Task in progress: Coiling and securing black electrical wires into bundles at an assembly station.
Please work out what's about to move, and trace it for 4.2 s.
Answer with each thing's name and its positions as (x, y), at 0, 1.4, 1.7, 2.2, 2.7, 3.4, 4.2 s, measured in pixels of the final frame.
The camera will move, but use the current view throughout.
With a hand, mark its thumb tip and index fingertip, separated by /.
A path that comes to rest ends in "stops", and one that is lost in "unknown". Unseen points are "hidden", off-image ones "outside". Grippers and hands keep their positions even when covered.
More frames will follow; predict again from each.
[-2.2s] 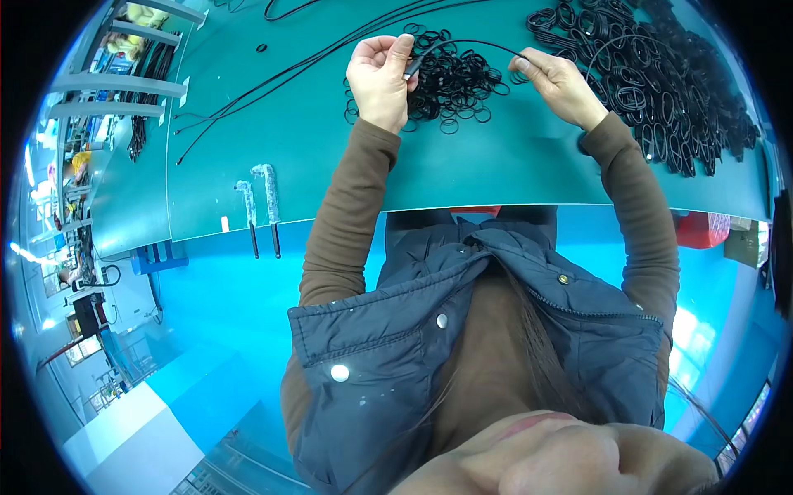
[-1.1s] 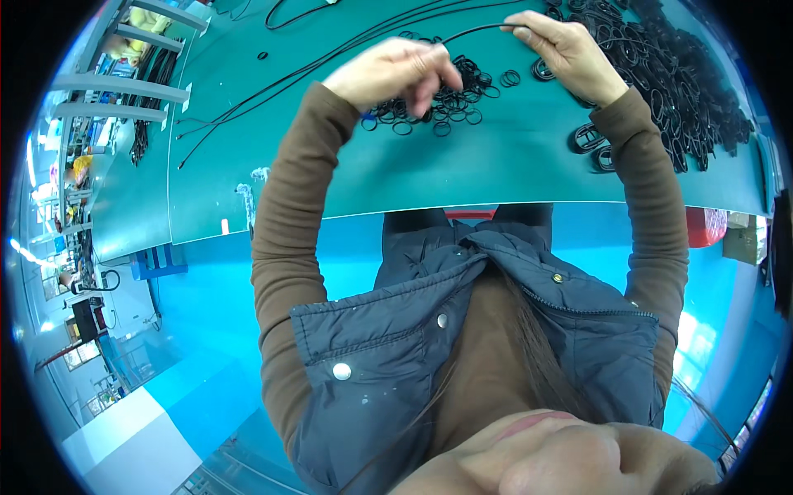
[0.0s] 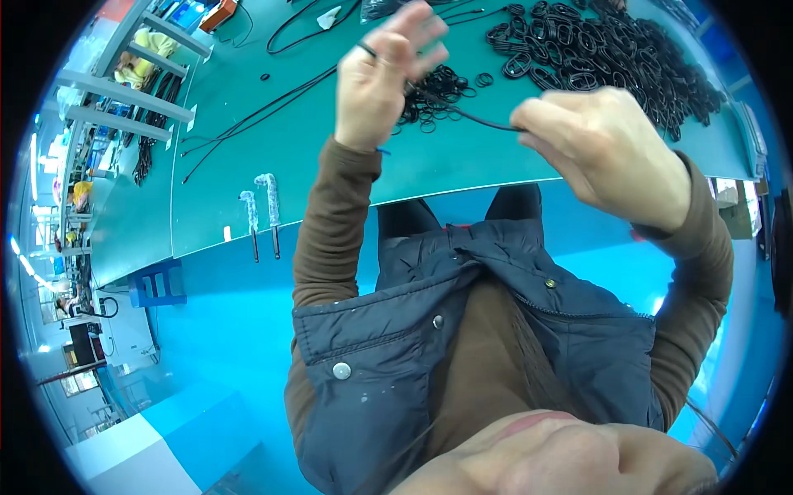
black cable: (477, 119) (392, 117) (409, 120) (370, 111) (425, 135) (421, 123) (434, 111)
left hand: (392, 38)/(418, 7) (308, 80)/(371, 44) (418, 114)/(427, 86) (323, 76)/(369, 46) (434, 135)/(460, 105) (440, 130)/(457, 104) (454, 131)/(464, 126)
right hand: (536, 135)/(534, 127) (479, 178)/(484, 178) (472, 112)/(474, 112) (486, 186)/(485, 184) (466, 80)/(463, 71) (473, 105)/(469, 100) (423, 130)/(418, 123)

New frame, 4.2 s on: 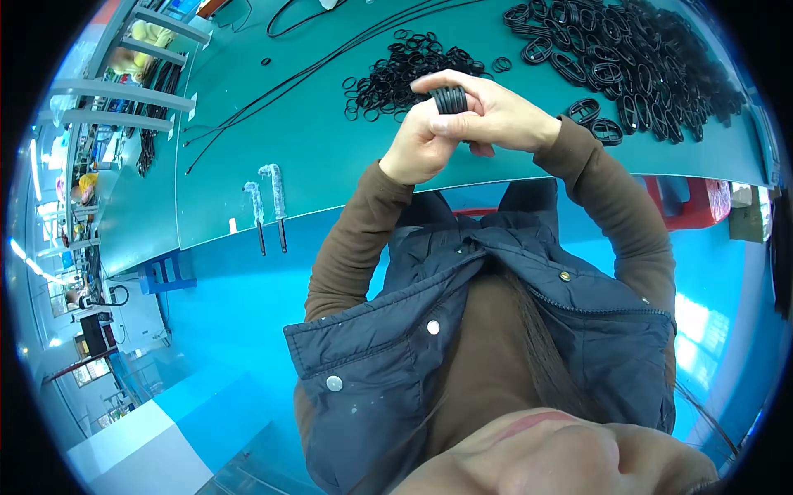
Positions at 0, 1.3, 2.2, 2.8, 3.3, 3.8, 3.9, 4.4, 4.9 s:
black cable: (450, 100) (462, 126) (475, 132) (443, 130) (421, 87) (436, 87) (440, 90) (487, 123) (466, 103)
black rubber band: hidden hidden hidden (489, 80) (460, 123) (465, 152) (468, 152) (477, 135) (465, 114)
left hand: (472, 123)/(482, 117) (478, 148)/(486, 148) (477, 162)/(484, 167) (457, 146)/(464, 149) (447, 91)/(456, 96) (456, 97)/(460, 103) (461, 102)/(465, 110) (485, 139)/(488, 143) (478, 126)/(485, 135)
right hand: (437, 122)/(432, 112) (474, 124)/(459, 110) (452, 144)/(439, 119) (488, 83)/(491, 71) (467, 119)/(464, 123) (480, 143)/(463, 140) (488, 167)/(463, 158) (490, 133)/(452, 103) (501, 98)/(476, 83)

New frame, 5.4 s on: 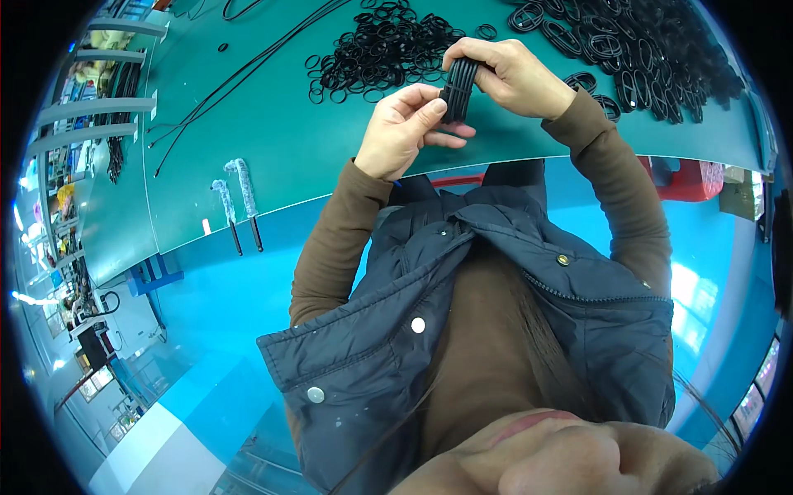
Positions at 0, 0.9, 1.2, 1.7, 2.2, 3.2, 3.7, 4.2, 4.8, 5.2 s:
black cable: (458, 90) (479, 83) outside hidden hidden hidden hidden hidden hidden hidden
black cable: (285, 42) (285, 42) (285, 42) (285, 42) (256, 76) outside outside outside (389, 3) (312, 51)
black rubber band: (458, 90) (479, 83) hidden hidden hidden hidden hidden hidden hidden hidden
left hand: (440, 103)/(451, 94) (483, 114)/(465, 85) (439, 107)/(429, 88) (325, 117)/(319, 110) (254, 88)/(251, 85) (210, 106)/(223, 114) (409, 31)/(465, 91) outside (335, 25)/(466, 24) (189, 16)/outside
right hand: (480, 72)/(451, 65) (492, 72)/(474, 56) outside (611, 6)/outside (275, 132)/(271, 66) unknown

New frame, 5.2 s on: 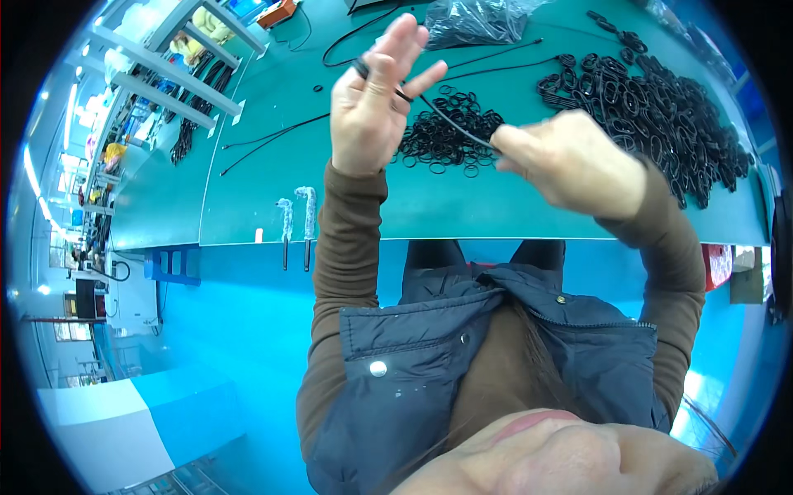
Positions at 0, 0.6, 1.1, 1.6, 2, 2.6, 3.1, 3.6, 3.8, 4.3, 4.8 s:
black cable: (440, 114) (366, 110) (389, 103) (390, 130) (389, 110) (412, 119) (429, 119) (419, 130) (400, 123) (361, 127) (434, 154)
left hand: (368, 54)/(404, 21) (301, 67)/(371, 14) (384, 91)/(399, 50) (363, 93)/(406, 59) (392, 98)/(405, 68) (409, 100)/(426, 66) (453, 123)/(460, 97) (415, 101)/(433, 90) (366, 94)/(396, 76) (320, 99)/(352, 76) (410, 106)/(464, 111)
right hand: (516, 151)/(518, 141) (506, 110)/(499, 101) (525, 120)/(505, 106) (484, 142)/(472, 125) (505, 146)/(498, 130) (505, 179)/(500, 163) (502, 139)/(483, 125) (504, 126)/(490, 113) (522, 156)/(508, 146) (594, 80)/(569, 53) (481, 133)/(451, 94)

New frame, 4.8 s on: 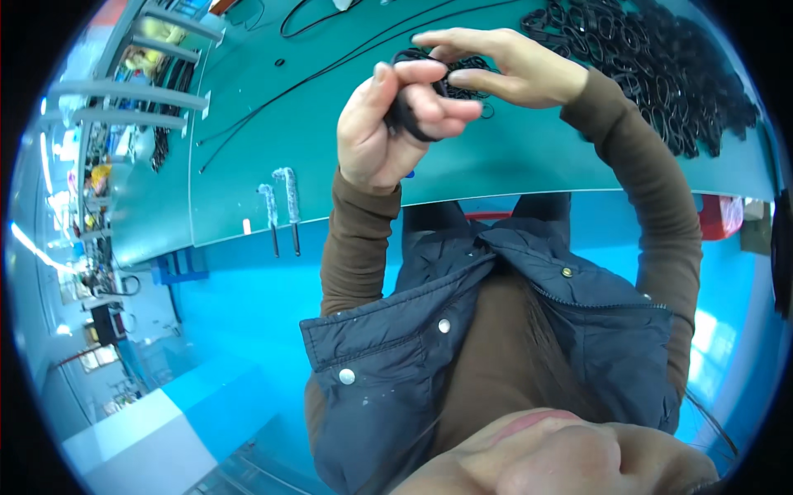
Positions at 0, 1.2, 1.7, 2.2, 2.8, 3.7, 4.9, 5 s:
black cable: (408, 116) (438, 119) (411, 107) (409, 90) (431, 116) (442, 93) (482, 156) (479, 153)
left hand: (365, 69)/(430, 65) (409, 84)/(466, 66) (382, 71)/(426, 49) (425, 77)/(435, 49) (426, 102)/(466, 91) (463, 108)/(480, 105) (490, 190)/(499, 186) (488, 187)/(496, 187)
right hand: (461, 85)/(418, 45) (416, 22)/(433, 19) (474, 58)/(475, 61) (493, 104)/(493, 99) (492, 66)/(496, 66) (445, 87)/(415, 87) (466, 166)/(458, 157) (467, 163)/(457, 157)

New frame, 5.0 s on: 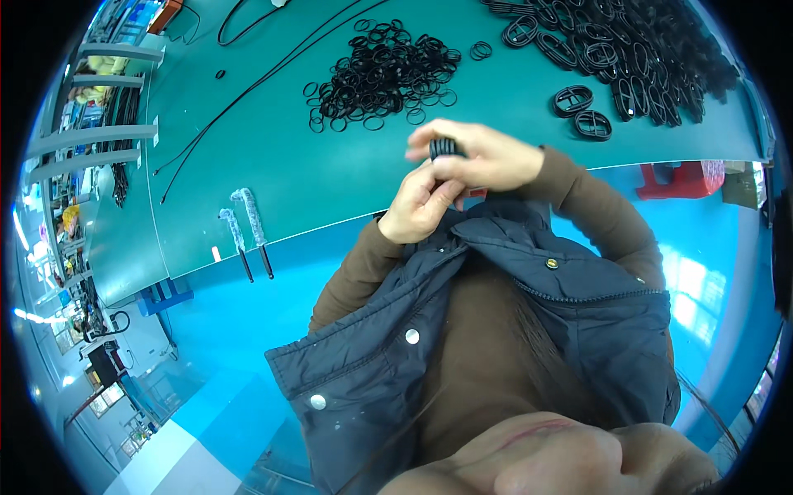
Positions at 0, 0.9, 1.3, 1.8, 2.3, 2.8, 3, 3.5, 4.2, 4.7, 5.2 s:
black cable: (444, 150) (413, 60) (433, 71) (480, 113) (449, 96) (471, 100) (468, 108) (492, 95) hidden hidden hidden
black cable: (279, 63) (279, 63) (279, 63) (279, 63) (279, 63) (279, 63) (279, 63) (279, 63) (279, 63) (248, 34) (191, 84)
black rubber band: hidden (460, 101) (474, 149) (479, 121) (447, 106) (470, 102) (467, 108) (490, 96) hidden hidden hidden
left hand: (458, 186)/(466, 184) (440, 68)/(443, 68) (452, 88)/(457, 90) (480, 138)/(483, 140) (460, 123)/(474, 126) (449, 107)/(463, 107) (454, 109)/(466, 110) (470, 115)/(474, 106) (338, 86)/(337, 82) (286, 39)/(280, 38) (258, 114)/(265, 120)
right hand: (432, 165)/(420, 157) (465, 99)/(458, 102) (488, 145)/(467, 144) (495, 109)/(457, 86) (496, 77)/(475, 62) (484, 84)/(468, 78) (482, 90)/(463, 82) (506, 79)/(487, 71) (647, 7)/(642, 0) (327, 11)/(306, 3) unknown

